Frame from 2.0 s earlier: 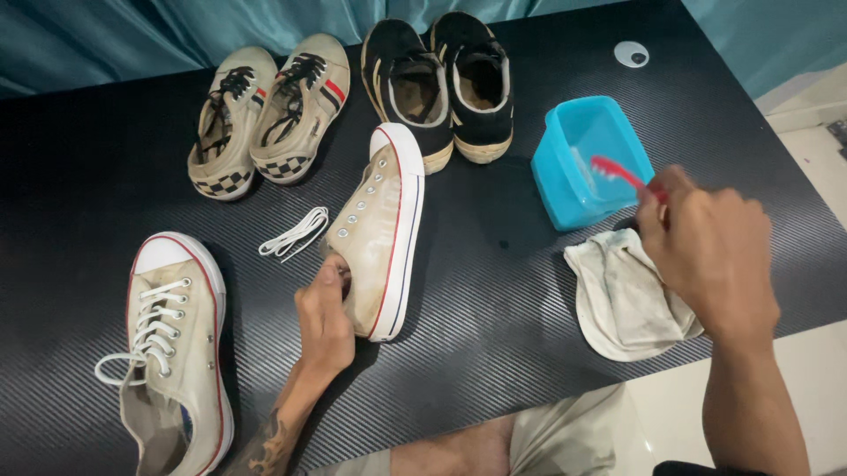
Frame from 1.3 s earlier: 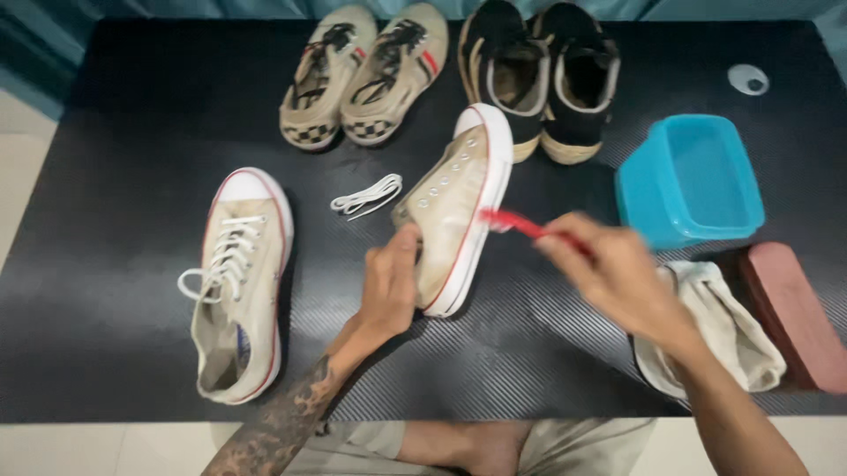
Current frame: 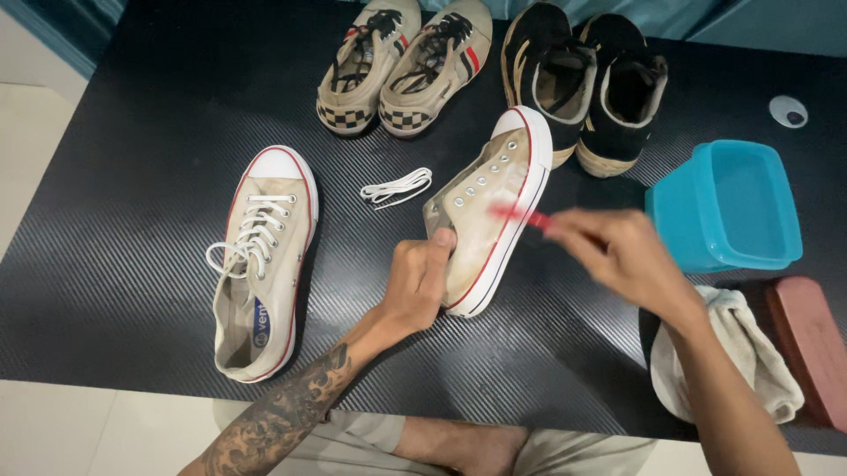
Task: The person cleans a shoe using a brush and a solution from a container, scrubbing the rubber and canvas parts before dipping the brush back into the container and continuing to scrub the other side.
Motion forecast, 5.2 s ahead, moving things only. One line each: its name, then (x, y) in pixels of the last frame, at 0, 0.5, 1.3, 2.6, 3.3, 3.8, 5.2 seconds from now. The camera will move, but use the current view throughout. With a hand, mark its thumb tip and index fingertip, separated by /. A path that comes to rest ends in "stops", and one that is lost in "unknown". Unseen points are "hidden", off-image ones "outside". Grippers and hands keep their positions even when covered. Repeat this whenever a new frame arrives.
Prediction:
red toothbrush: (537, 219) (537, 246) (522, 244) (493, 298) (501, 268) (491, 269) (491, 242)
left hand: (440, 238)/(448, 283) (443, 236)/(436, 284) (435, 235)/(454, 276) (415, 237)/(461, 274) stops
right hand: (559, 237)/(540, 231) (557, 265)/(544, 253) (537, 255)/(523, 245) (509, 298)/(495, 297) (521, 260)/(517, 259) (512, 249)/(510, 262) (517, 230)/(507, 236)

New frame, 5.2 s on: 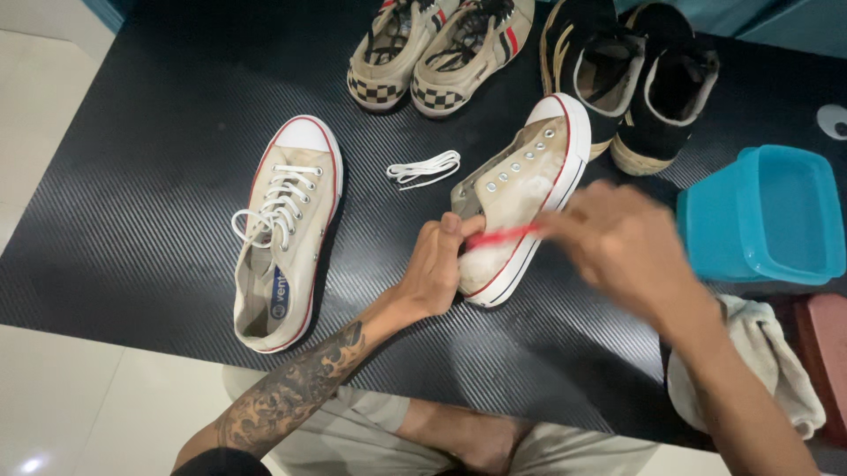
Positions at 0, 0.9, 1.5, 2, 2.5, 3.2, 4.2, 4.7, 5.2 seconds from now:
red toothbrush: (521, 231) (539, 237) (526, 267) (534, 256) (537, 242) (566, 203) (551, 206) (533, 230) (528, 226)
left hand: (448, 217)/(487, 263) (451, 220)/(481, 263) (451, 219)/(487, 263) (450, 216)/(487, 261) (457, 217)/(492, 258) (463, 217)/(492, 258) (488, 239)/(468, 258) (478, 243)/(490, 253) (481, 244)/(495, 250)
right hand: (551, 220)/(539, 226) (562, 237)/(559, 226) (547, 261)/(543, 259) (556, 254)/(543, 248) (557, 254)/(541, 244) (581, 226)/(575, 219) (563, 228)/(555, 221) (540, 248)/(532, 247) (539, 242)/(528, 242)

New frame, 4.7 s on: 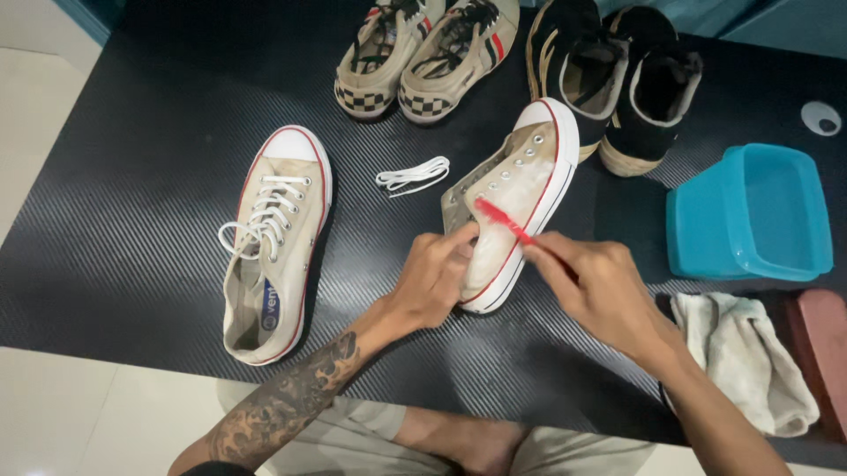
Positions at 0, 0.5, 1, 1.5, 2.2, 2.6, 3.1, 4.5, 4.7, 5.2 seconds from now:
red toothbrush: (520, 234) (515, 230) (521, 214) (525, 205) (539, 188) (562, 164) (562, 170) (523, 205) (523, 217) (527, 229)
left hand: (466, 248)/(479, 258) (469, 249)/(484, 255) (482, 250)/(487, 208) (492, 257)/(494, 210) (490, 253)/(491, 214) (490, 251)/(492, 216) (490, 250)/(494, 215) (488, 256)/(488, 210) (471, 245)/(488, 206) (454, 234)/(481, 195)
right hand: (528, 251)/(520, 251) (526, 246)/(516, 246) (538, 232)/(530, 235) (534, 226)/(527, 228) (550, 204)/(548, 218) (569, 178)/(582, 192) (567, 189)/(578, 203) (534, 229)/(524, 226) (539, 234)/(522, 232) (549, 235)/(530, 228)

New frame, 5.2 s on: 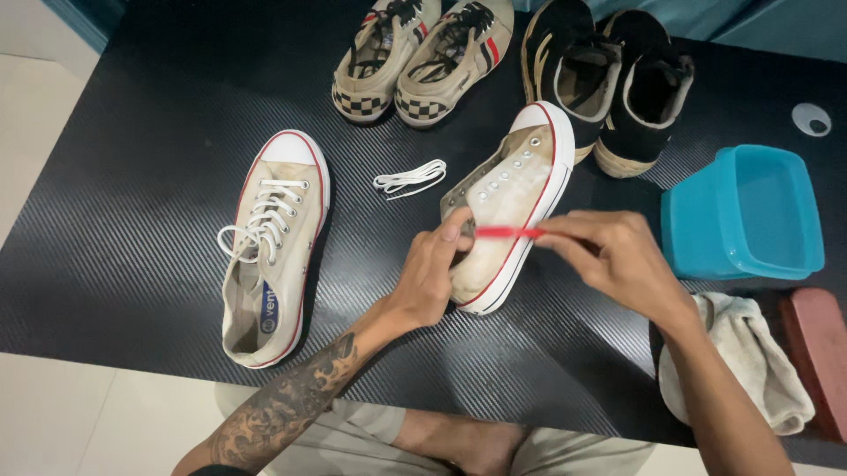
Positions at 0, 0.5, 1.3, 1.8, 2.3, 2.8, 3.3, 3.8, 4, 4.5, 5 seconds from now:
red toothbrush: (524, 233) (530, 214) (519, 248) (518, 268) (512, 277) (507, 278) (514, 266) (526, 263) (520, 277) (544, 277) (552, 268)
left hand: (451, 238)/(478, 200) (449, 238)/(493, 233) (449, 243)/(492, 242) (456, 251)/(494, 240) (457, 244)/(497, 239) (450, 238)/(490, 221) (448, 240)/(488, 214) (446, 235)/(494, 220) (447, 233)/(492, 220) (448, 224)/(495, 228) (449, 225)/(493, 230)
right hand: (545, 238)/(527, 232) (545, 225)/(533, 215) (538, 252)/(518, 247) (538, 272)/(514, 269) (530, 288)/(510, 281) (528, 285)/(516, 282) (535, 279)/(523, 273) (547, 270)/(532, 268) (540, 282)/(523, 280) (555, 295)/(546, 278) (566, 287)/(559, 271)

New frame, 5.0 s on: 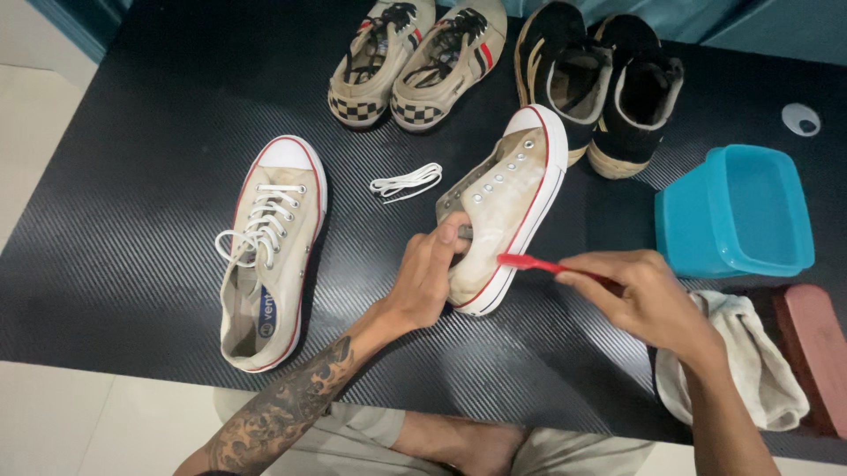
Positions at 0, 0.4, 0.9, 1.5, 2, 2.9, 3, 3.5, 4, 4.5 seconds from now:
red toothbrush: (548, 267) (573, 221) (578, 211) (566, 223) (553, 212) (564, 196) (548, 234) (532, 256) (517, 277) (512, 282)
left hand: (444, 225)/(489, 230) (450, 225)/(492, 226) (451, 225)/(491, 230) (451, 228)/(490, 233) (453, 229)/(488, 241) (456, 230)/(490, 237) (458, 229)/(491, 236) (461, 228)/(491, 239) (459, 230)/(489, 242) (447, 230)/(487, 210)
right hand: (562, 285)/(555, 269) (587, 242)/(584, 226) (587, 232)/(585, 218) (577, 242)/(570, 232) (561, 232)/(559, 234) (576, 220)/(569, 211) (556, 252)/(546, 248) (542, 269)/(528, 256) (530, 290)/(515, 280) (523, 294)/(511, 284)

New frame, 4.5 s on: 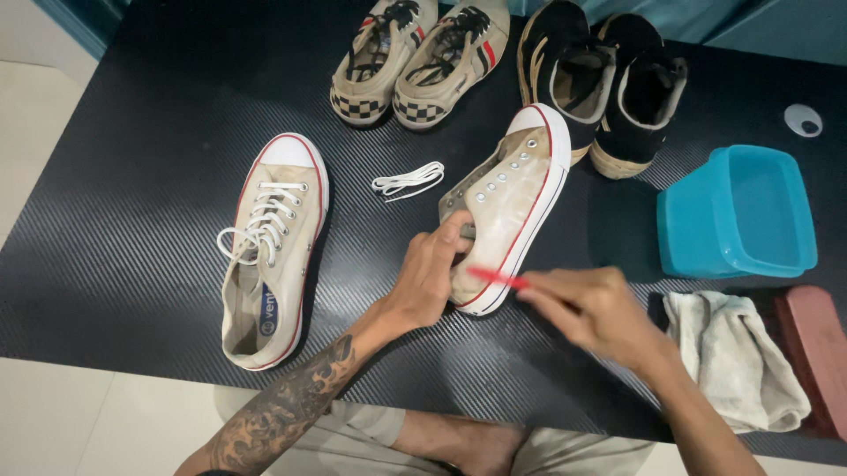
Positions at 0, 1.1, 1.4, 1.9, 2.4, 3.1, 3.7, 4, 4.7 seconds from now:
red toothbrush: (513, 282) (525, 277) (717, 189) (730, 208) (775, 218) (791, 257) (811, 246) (594, 241) (507, 289)
unlaced beige canvas sneaker: (506, 209) (506, 210) (507, 210) (520, 210) (521, 210) (516, 213) (511, 225) (508, 227) (505, 240)
left hand: (450, 228)/(489, 209) (468, 240)/(492, 213) (460, 247)/(480, 220) (461, 222)/(496, 224) (465, 224)/(499, 218) (456, 228)/(488, 221) (459, 227)/(494, 229) (451, 221)/(492, 208) (442, 241)/(486, 221)
right hand: (525, 294)/(513, 283) (544, 283)/(531, 279) (735, 216)/(732, 198) (752, 217)/(761, 217) (799, 215)/(822, 251) (814, 276)/(816, 282) (825, 264)/(840, 317) (604, 260)/(596, 253) (521, 305)/(516, 292)

